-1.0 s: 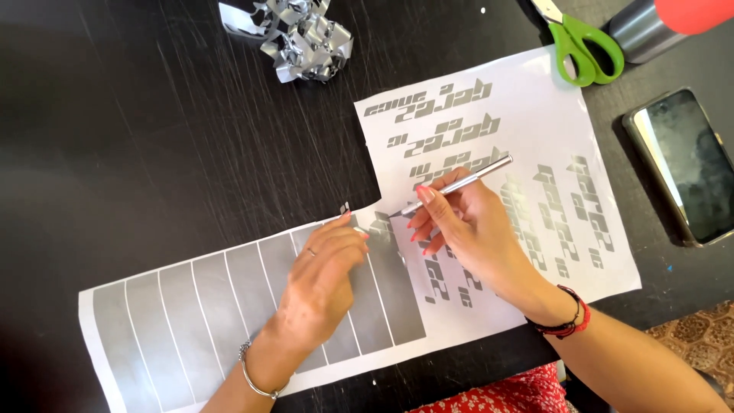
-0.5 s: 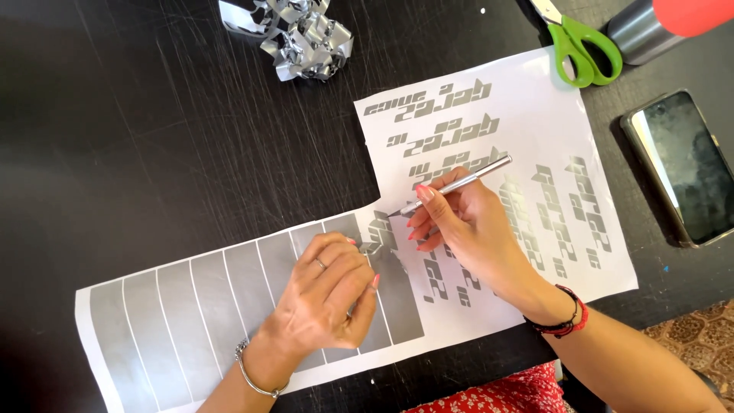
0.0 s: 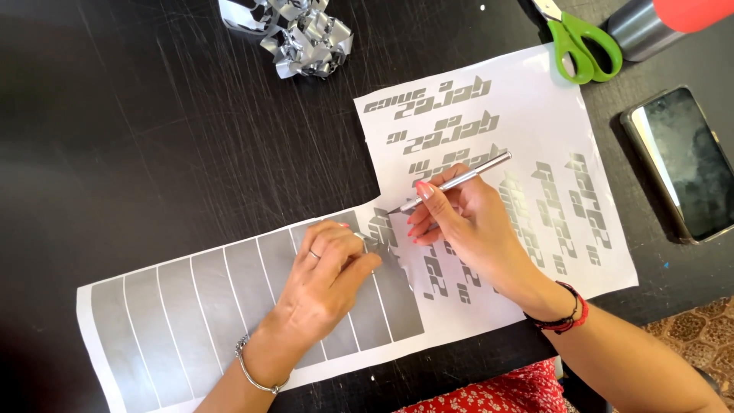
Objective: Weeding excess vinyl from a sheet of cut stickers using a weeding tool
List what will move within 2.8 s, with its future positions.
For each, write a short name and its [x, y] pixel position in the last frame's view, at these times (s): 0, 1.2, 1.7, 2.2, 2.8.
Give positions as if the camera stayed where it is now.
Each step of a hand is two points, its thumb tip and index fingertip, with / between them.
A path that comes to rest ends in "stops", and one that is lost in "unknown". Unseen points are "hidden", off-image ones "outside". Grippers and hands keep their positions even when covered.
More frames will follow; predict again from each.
silver craft knife: [454, 182] [449, 340] [438, 332] [412, 314] [405, 319]
strip of excess silver vinyl: [369, 242] [387, 255] [386, 255] [389, 261] [392, 270]
left hand: [353, 242]/[370, 259] [378, 254]/[393, 261] [363, 247]/[391, 247] [379, 254]/[388, 260] [380, 273]/[378, 286]
right hand: [421, 186]/[418, 199] [424, 316]/[430, 311] [423, 308]/[408, 297] [395, 298]/[401, 298] [395, 302]/[399, 304]

